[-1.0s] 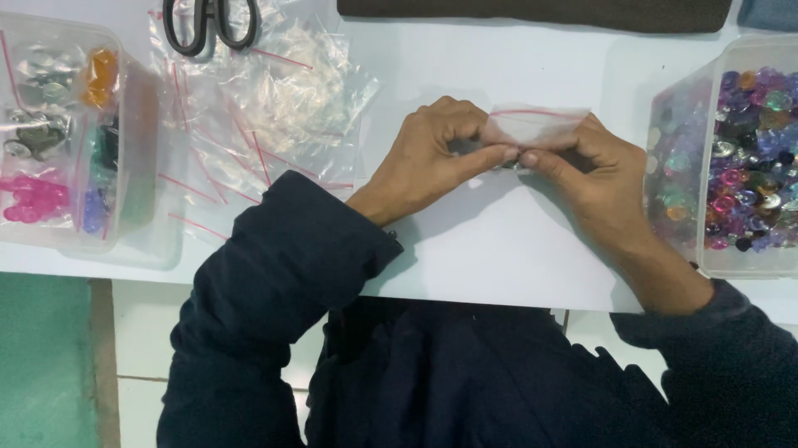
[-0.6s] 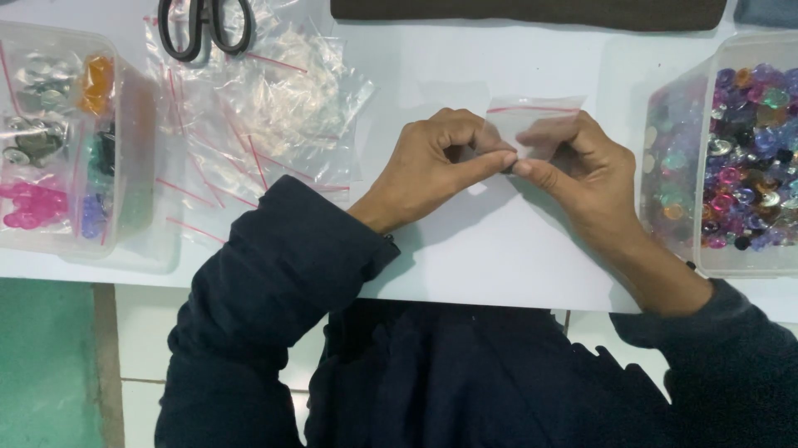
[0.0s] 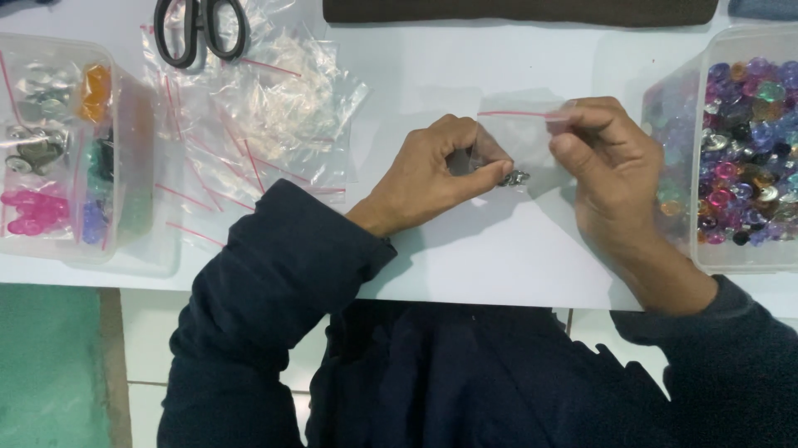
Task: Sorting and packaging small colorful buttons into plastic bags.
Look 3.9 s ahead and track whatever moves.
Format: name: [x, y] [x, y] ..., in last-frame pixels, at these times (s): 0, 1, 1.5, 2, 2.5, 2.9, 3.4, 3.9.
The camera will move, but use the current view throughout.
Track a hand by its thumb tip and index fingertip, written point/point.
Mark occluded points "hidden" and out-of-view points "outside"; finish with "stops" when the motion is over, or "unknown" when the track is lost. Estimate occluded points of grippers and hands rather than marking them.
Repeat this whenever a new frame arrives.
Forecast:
small clear zip bag with silver buttons: [519, 147] [530, 180] [526, 149] [519, 150] [513, 146] [514, 149] [507, 161] [506, 164]
left hand: [508, 171]/[501, 170] [524, 203]/[497, 198] [512, 165]/[510, 161] [491, 134]/[490, 119] [488, 128]/[488, 127] [493, 135]/[494, 137] [505, 151]/[502, 149] [503, 152]/[505, 143]
right hand: [558, 139]/[558, 121] [509, 169]/[515, 151] [517, 151]/[525, 147] [516, 161]/[519, 152] [549, 129]/[556, 124] [552, 129]/[560, 131] [526, 151]/[530, 132] [508, 161]/[509, 150]

